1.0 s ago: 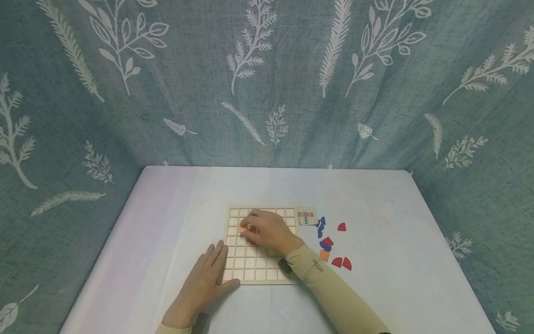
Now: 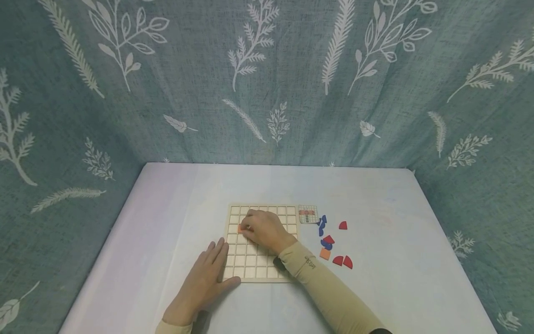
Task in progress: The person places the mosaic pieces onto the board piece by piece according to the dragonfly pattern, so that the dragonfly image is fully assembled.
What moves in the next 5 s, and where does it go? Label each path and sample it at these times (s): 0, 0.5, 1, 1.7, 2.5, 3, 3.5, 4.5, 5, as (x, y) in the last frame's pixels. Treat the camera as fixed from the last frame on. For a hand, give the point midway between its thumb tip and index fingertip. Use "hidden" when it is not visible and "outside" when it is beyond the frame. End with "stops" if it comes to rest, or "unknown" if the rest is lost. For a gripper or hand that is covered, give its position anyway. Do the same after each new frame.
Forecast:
right hand: (235, 229) (235, 229) (236, 227) (235, 228) (264, 238) (305, 238) (323, 249) (317, 254) (317, 250)

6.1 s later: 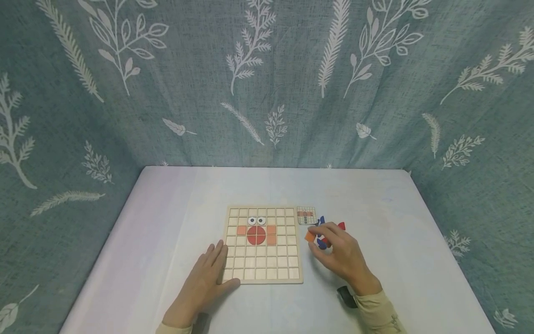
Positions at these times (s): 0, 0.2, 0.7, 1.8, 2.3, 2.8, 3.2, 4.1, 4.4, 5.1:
orange square tile: (310, 237) (303, 236) (283, 233) (242, 235) (240, 241) stops
right hand: (303, 237) (296, 235) (276, 233) (235, 232) (235, 240) (234, 241) (234, 240) (239, 238) (261, 228) (318, 220)

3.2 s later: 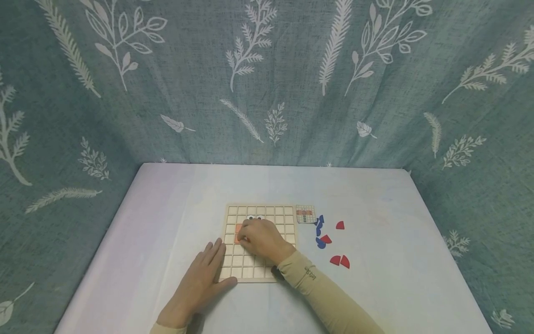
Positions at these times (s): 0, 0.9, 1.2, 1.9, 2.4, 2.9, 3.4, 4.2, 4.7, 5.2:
red quarter-circle tile: (340, 225) (340, 225) (340, 225) (340, 225) (340, 225) (339, 226) (339, 229) (332, 228) (316, 229) (300, 231)
right hand: (233, 239) (238, 237) (260, 227) (317, 219) (330, 224) (331, 227) (330, 232) (324, 230) (307, 230) (292, 232)

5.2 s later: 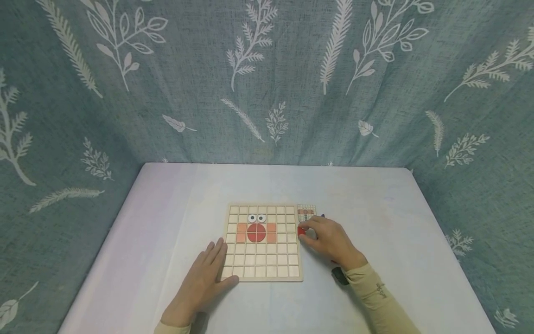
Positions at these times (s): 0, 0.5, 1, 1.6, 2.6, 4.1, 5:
red quarter-circle tile: (301, 230) (290, 229) (283, 228) stops
right hand: (293, 231) (282, 230) (275, 229) (272, 226) (283, 222) (320, 237) (323, 235)

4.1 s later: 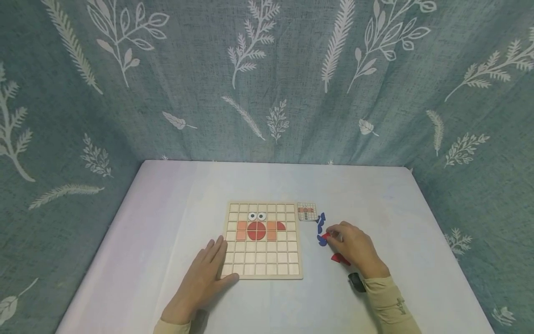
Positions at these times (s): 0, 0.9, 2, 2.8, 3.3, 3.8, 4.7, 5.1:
red quarter-circle tile: (327, 237) (331, 234) (334, 232) (324, 228) (302, 229) (286, 231) (281, 235) (280, 236)
right hand: (320, 236) (323, 234) (324, 234) (314, 231) (295, 230) (278, 232) (272, 235) (272, 235)

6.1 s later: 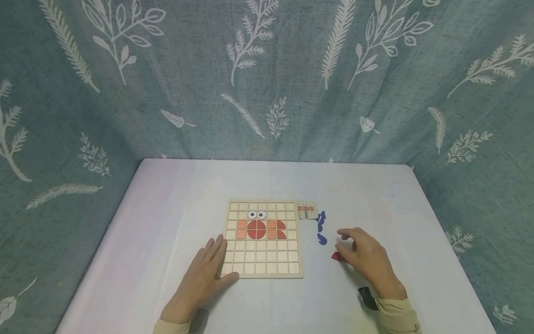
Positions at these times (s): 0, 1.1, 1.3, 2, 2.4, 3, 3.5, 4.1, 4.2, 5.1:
red quarter-circle tile: hidden (347, 252) (348, 251) (348, 253) (349, 251) (319, 238) (284, 237) (249, 230) (243, 227) (232, 225)
right hand: (330, 238) (342, 249) (341, 252) (341, 254) (341, 252) (313, 239) (280, 235) (243, 228) (238, 227) (224, 223)

